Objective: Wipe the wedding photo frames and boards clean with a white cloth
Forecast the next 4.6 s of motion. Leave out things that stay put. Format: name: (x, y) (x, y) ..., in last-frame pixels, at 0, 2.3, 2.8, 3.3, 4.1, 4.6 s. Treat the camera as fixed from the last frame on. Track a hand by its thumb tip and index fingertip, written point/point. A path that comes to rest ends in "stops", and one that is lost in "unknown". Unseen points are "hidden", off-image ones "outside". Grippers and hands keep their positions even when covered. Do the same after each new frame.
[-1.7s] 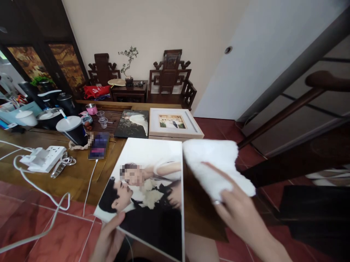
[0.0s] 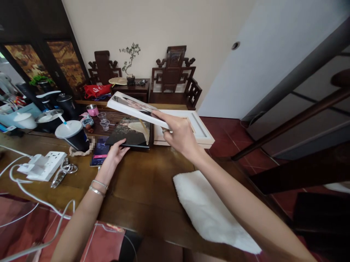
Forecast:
white cloth: (209, 210) (216, 204) (266, 226) (221, 205) (218, 208) (209, 173)
white wedding photo board: (138, 110) (136, 128) stops
dark wedding photo board: (130, 134) (133, 199) (143, 219) (164, 206) (173, 186) (178, 190)
left hand: (126, 140)/(125, 138) (116, 231)/(108, 214) (113, 227)/(110, 207) (132, 187)/(132, 180) (149, 179)/(150, 164) (149, 179)/(149, 165)
right hand: (170, 131)/(151, 113) (204, 228)/(198, 224) (278, 211)/(279, 210) (235, 225)/(215, 228) (214, 231)/(198, 230) (203, 192)/(186, 185)

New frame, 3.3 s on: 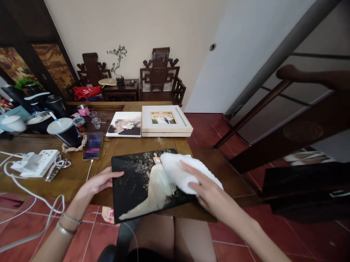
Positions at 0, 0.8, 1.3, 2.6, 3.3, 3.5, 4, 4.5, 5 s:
white cloth: (189, 172) (190, 178) (184, 153) (190, 181) (189, 192) (182, 174) (174, 178) (163, 149) (167, 176)
dark wedding photo board: (149, 182) (157, 163) (163, 167) stops
left hand: (122, 172)/(123, 168) (138, 165)/(138, 153) (138, 166)/(138, 154) (135, 164)/(136, 153) stops
right hand: (203, 189)/(190, 194) (190, 199)/(179, 201) (183, 172)/(170, 168) (203, 205)/(186, 203) (194, 220)/(174, 214) (190, 192)/(172, 188) (174, 204)/(156, 197) (156, 162)/(146, 156) (172, 189)/(160, 190)

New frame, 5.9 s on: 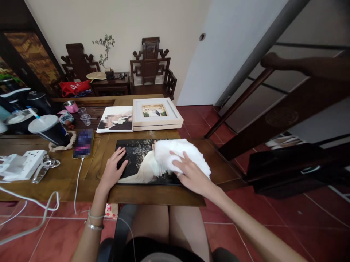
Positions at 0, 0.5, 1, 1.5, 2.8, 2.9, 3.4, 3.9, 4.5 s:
white cloth: (182, 156) (137, 140) (177, 152) (168, 140) (175, 179) (174, 170) (167, 139) (167, 156) (166, 178)
right hand: (180, 171)/(169, 171) (133, 146)/(127, 147) (181, 173)/(170, 171) (169, 152)/(161, 152) (183, 205)/(166, 201) (180, 191)/(167, 189) (164, 152)/(158, 152) (171, 170)/(161, 170) (168, 200)/(152, 195)

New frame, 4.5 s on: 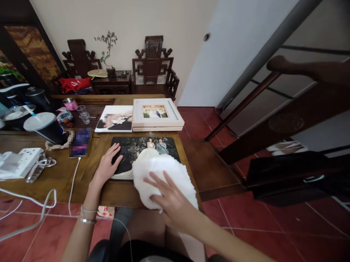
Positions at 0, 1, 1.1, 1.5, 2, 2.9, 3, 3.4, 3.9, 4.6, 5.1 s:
white cloth: (164, 182) (148, 153) (148, 144) (149, 160) (141, 142) (135, 154) (133, 161) (169, 154) (130, 138) (169, 156) (170, 147)
left hand: (123, 156)/(123, 147) (121, 155)/(123, 146) (121, 155)/(122, 146) (121, 156)/(122, 145) (120, 156)/(122, 145) (111, 150)/(115, 141) (110, 150)/(114, 141) (122, 156)/(124, 148) stops
right hand: (165, 205)/(149, 199) (146, 164)/(138, 162) (143, 149)/(138, 149) (144, 184)/(131, 178) (136, 155)/(127, 148) (125, 176)/(115, 171) (127, 186)/(116, 182) (162, 162)/(157, 164) (120, 143)/(117, 144) (169, 172)/(160, 171) (167, 160)/(158, 156)

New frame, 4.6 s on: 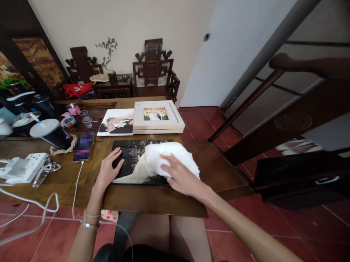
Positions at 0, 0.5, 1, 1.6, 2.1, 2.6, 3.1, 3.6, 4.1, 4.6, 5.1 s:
white cloth: (171, 159) (172, 150) (171, 146) (171, 145) (173, 177) (167, 141) (173, 181) (165, 154) (155, 155) (153, 182) (143, 143)
right hand: (172, 176)/(162, 174) (169, 163)/(160, 159) (166, 156)/(160, 155) (169, 156)/(163, 156) (180, 204)/(166, 204) (162, 148)/(159, 149) (179, 202)/(168, 201) (160, 172)/(150, 168) (150, 165)/(144, 163) (148, 210)/(134, 201) (132, 156)/(127, 150)

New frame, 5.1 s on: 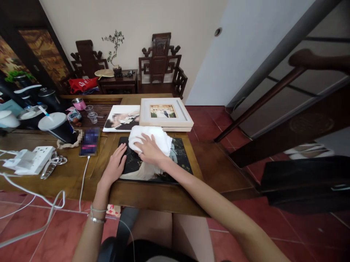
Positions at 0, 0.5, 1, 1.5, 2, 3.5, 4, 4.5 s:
white cloth: (149, 140) (162, 172) (141, 164) (189, 170) hidden (186, 165) (177, 147) (174, 185)
left hand: (126, 155)/(129, 146) (126, 155)/(129, 146) (116, 150)/(122, 142) (129, 156)/(130, 147) stops
right hand: (138, 153)/(133, 146) (159, 192)/(150, 187) (136, 193)/(125, 186) (181, 183)/(172, 181) unknown

